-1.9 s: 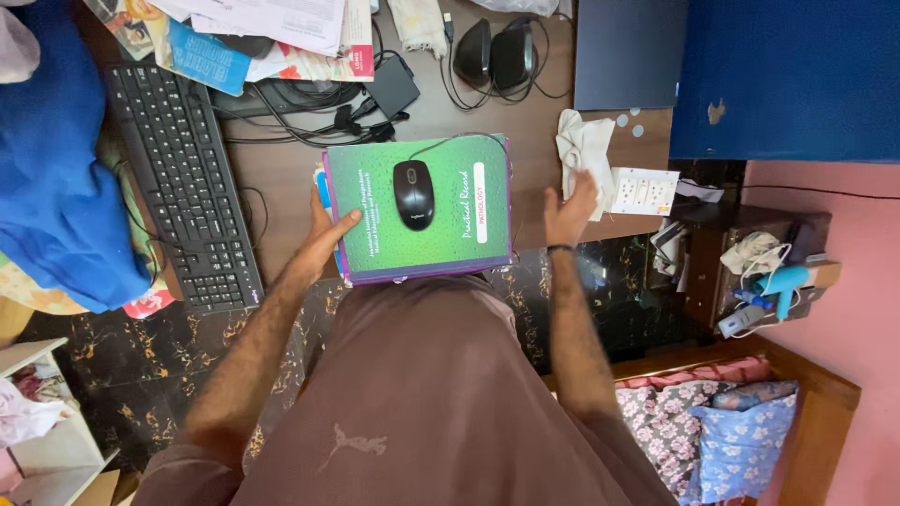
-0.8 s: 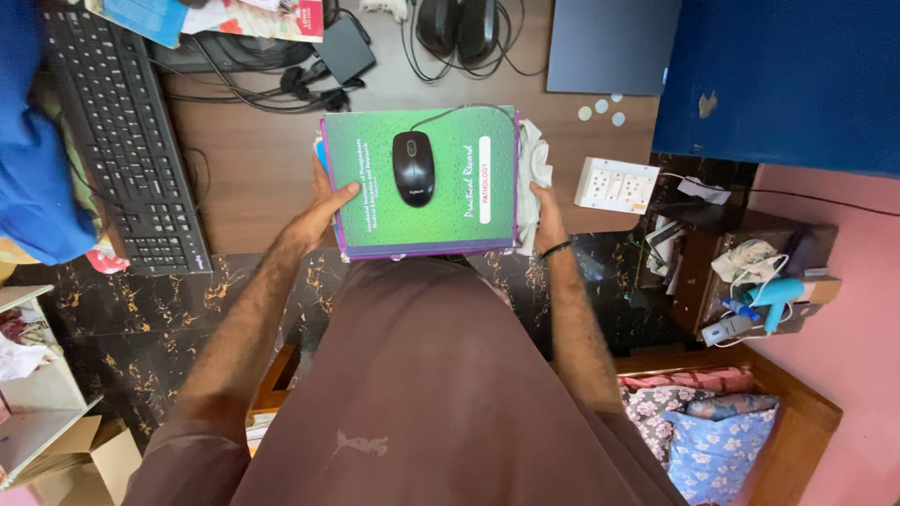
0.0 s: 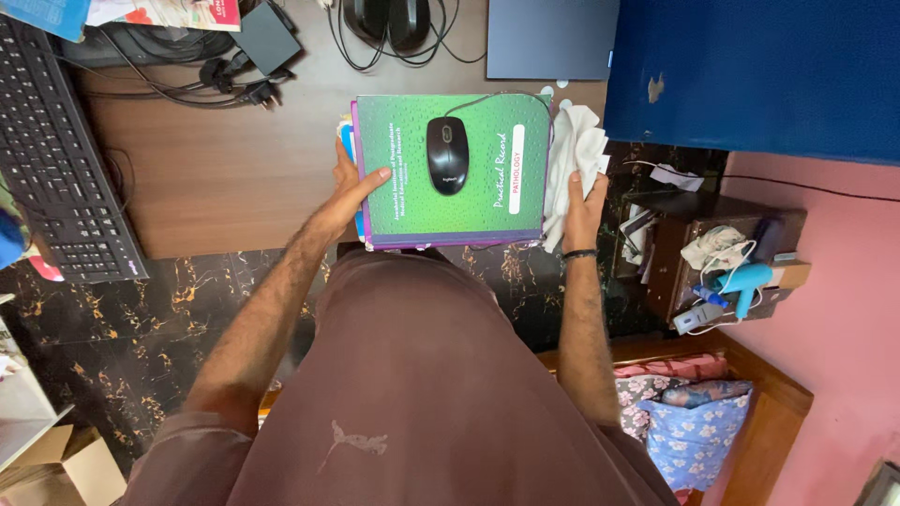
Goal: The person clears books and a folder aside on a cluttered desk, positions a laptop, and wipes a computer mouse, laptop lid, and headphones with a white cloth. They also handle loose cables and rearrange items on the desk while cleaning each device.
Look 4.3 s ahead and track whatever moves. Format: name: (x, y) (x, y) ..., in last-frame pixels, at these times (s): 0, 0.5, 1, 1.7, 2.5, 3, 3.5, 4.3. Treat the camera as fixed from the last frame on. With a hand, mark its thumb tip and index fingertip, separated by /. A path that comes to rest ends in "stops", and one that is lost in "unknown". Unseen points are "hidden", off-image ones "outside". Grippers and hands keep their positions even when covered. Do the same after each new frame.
stack of books with green cover: (450, 169) (462, 164) stops
black computer mouse: (447, 155) (462, 151) (470, 149) stops
white cloth: (574, 166) (599, 159) (524, 177) (526, 186) stops
blue-grey laptop: (550, 39) (550, 39) (550, 39) (550, 39) outside outside outside (607, 54)
thin black mouse cable with USB plug: (506, 94) (519, 91) stops
left hand: (388, 171)/(332, 138) (400, 166)/(344, 139) (415, 164)/(353, 131) (460, 158)/(424, 108) (459, 149)/(433, 108) (451, 145)/(427, 107) (480, 47)/(451, 12) outside
right hand: (576, 174)/(584, 166) (608, 168)/(617, 161) (550, 191)/(573, 157) (598, 73)/(589, 67) (618, 28)/(576, 51) (605, 16)/(584, 23) (604, 18)/(589, 28) (644, 158)/(658, 129)

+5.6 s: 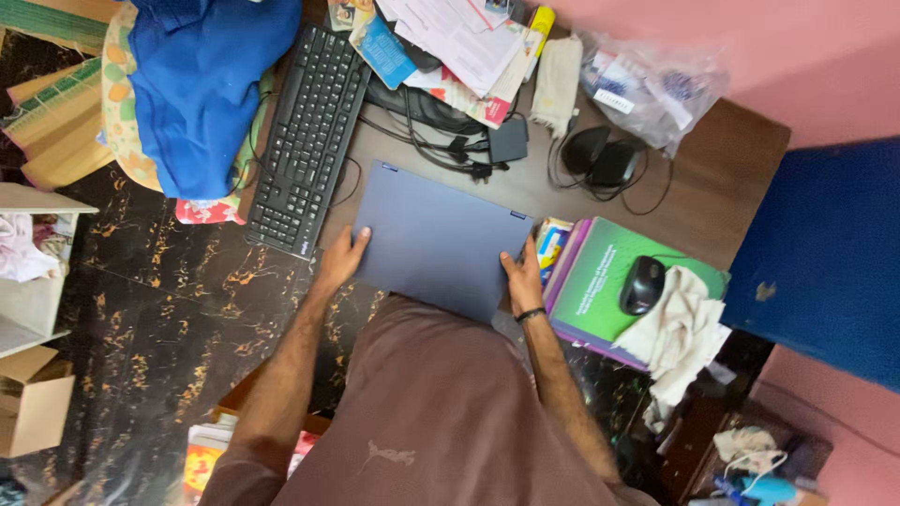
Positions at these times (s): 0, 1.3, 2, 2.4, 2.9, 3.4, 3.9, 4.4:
small silver coin: hidden (507, 249) (510, 244) (515, 246) (510, 212) (486, 205) hidden hidden
left hand: (372, 223)/(361, 225) (386, 221)/(361, 216) (391, 221)/(361, 228) (393, 219)/(364, 224) (390, 225)/(363, 231) stops
right hand: (499, 251)/(522, 222) (487, 230)/(512, 206) (490, 225)/(512, 204) (495, 226)/(519, 204) (516, 204)/(522, 187) (478, 208)/(483, 179) (495, 125)/(505, 110) (510, 219)/(525, 206)

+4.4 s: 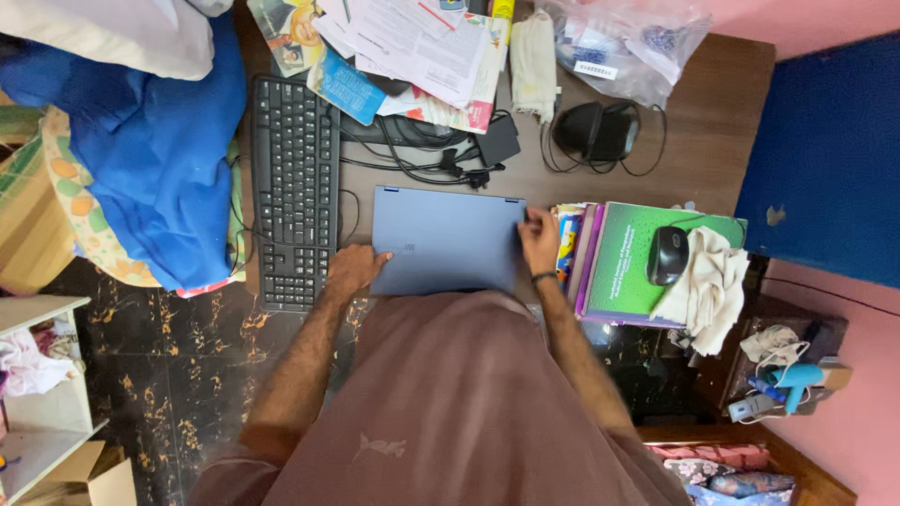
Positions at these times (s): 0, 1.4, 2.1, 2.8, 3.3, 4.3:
white power socket box: hidden hidden (727, 281) (712, 275) (737, 224) (731, 181)
left hand: (394, 252)/(369, 258) (396, 266)/(367, 256) (571, 269)/(527, 236) (570, 259)/(522, 228) (578, 260)/(532, 228) (572, 268)/(529, 230)
right hand: (516, 214)/(528, 198) (504, 283)/(515, 257) (706, 320)/(726, 311) (732, 268)/(735, 257) (757, 229)/(752, 217) (729, 254)/(722, 241)

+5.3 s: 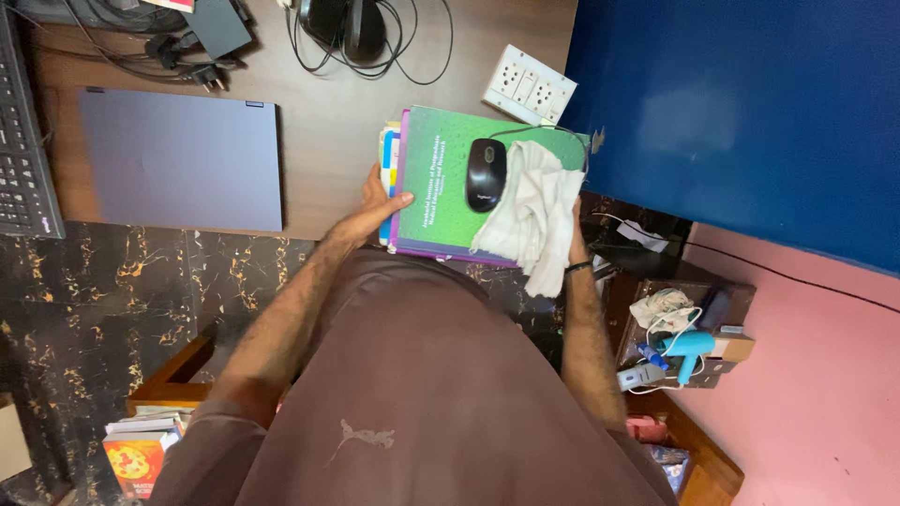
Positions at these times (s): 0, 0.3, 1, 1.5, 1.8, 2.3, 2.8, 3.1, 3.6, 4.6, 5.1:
stack of books with green cover: (485, 187) (492, 185) (490, 196) (492, 210) (492, 210) (492, 179) (494, 174) (493, 172) (491, 170) (490, 183) (490, 183)
black computer mouse: (485, 174) (492, 173) (496, 182) (496, 182) (496, 182) (496, 182) (501, 179) (478, 217) (440, 222) (295, 136) (389, 167)
thin black mouse cable with USB plug: (548, 128) (548, 128) (592, 255) (558, 290) (552, 266) (496, 240) (523, 255) (523, 255) (512, 259) (490, 239) (649, 180)
left hand: (416, 192)/(377, 158) (422, 190)/(384, 151) (440, 200)/(410, 136) (546, 284)/(577, 258) (490, 226)/(485, 242) (467, 186)/(479, 173) (507, 201)/(518, 148) (492, 230)/(506, 173) (456, 226)/(470, 189) (341, 133)/(307, 25) (421, 188)/(443, 103)
right hand: (575, 177)/(538, 167) (590, 193)/(575, 174) (605, 270)/(601, 264) (554, 300)/(546, 279) (562, 299)/(563, 285) (576, 237)/(581, 222) (574, 247)/(555, 234) (575, 235)/(557, 220) (592, 196)/(582, 184) (490, 262)/(469, 266) (685, 79)/(646, 81)

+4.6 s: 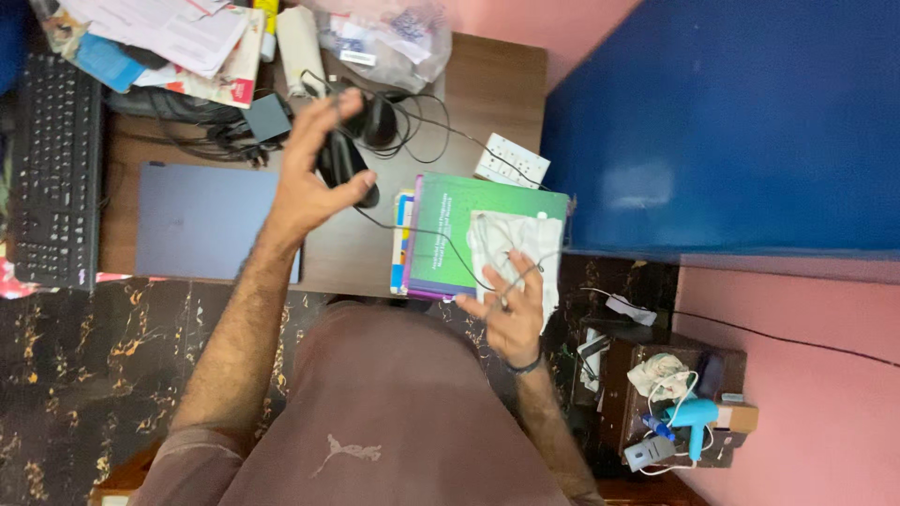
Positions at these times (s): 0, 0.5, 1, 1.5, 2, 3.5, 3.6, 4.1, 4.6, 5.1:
black computer mouse: (346, 166) (411, 201) (304, 210) (314, 262) (323, 284) (324, 247) stops
thin black mouse cable with USB plug: (485, 281) (610, 224) (416, 232) (387, 268) (378, 257) (375, 261) (367, 254) (350, 252) (359, 252) (391, 257)
left hand: (371, 178)/(356, 104) (428, 228)/(446, 162) (329, 224)/(328, 163) (325, 280)/(345, 234) (331, 315)/(344, 272) (327, 255)/(332, 243) (325, 256)/(326, 242) (329, 251)/(330, 249) (359, 263)/(359, 246) (393, 267)/(393, 253)
right hand: (486, 294)/(468, 296) (620, 145)/(594, 147) (386, 248)/(375, 239) (380, 252)/(371, 261) (367, 251)/(371, 241) (379, 262)/(377, 259) (374, 266)/(373, 262) (355, 252)/(352, 250) (361, 254)/(359, 258) (482, 251)/(483, 242)

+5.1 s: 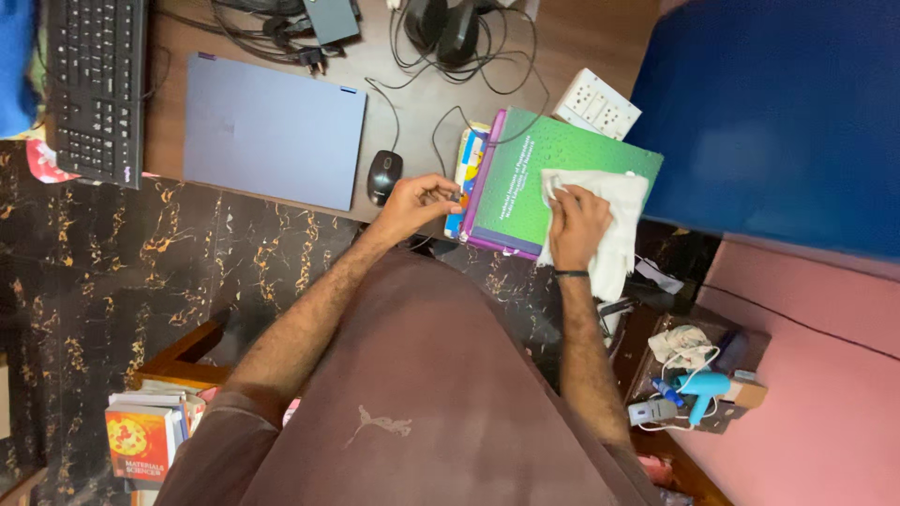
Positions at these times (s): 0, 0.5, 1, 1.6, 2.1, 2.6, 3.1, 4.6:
white cloth: (602, 225) (484, 217) (470, 230) (408, 173) (375, 176) (368, 159) (382, 152) (345, 148)
thin black mouse cable with USB plug: (453, 195) (465, 207) (461, 199) (396, 158) (359, 141) (338, 124) (338, 111) (345, 137)
left hand: (458, 208)/(460, 192) (474, 214)/(466, 200) (452, 203)/(452, 190) (394, 157)/(399, 148) (353, 144)/(360, 132) (332, 127)/(339, 117) (327, 115)/(332, 103) (349, 137)/(353, 137)
right hand: (553, 202)/(556, 192) (483, 208)/(486, 199) (471, 206)/(472, 195) (427, 172)/(421, 161) (379, 156)/(393, 144) (375, 140)/(385, 133) (393, 125)/(408, 120) (372, 154)/(365, 133)

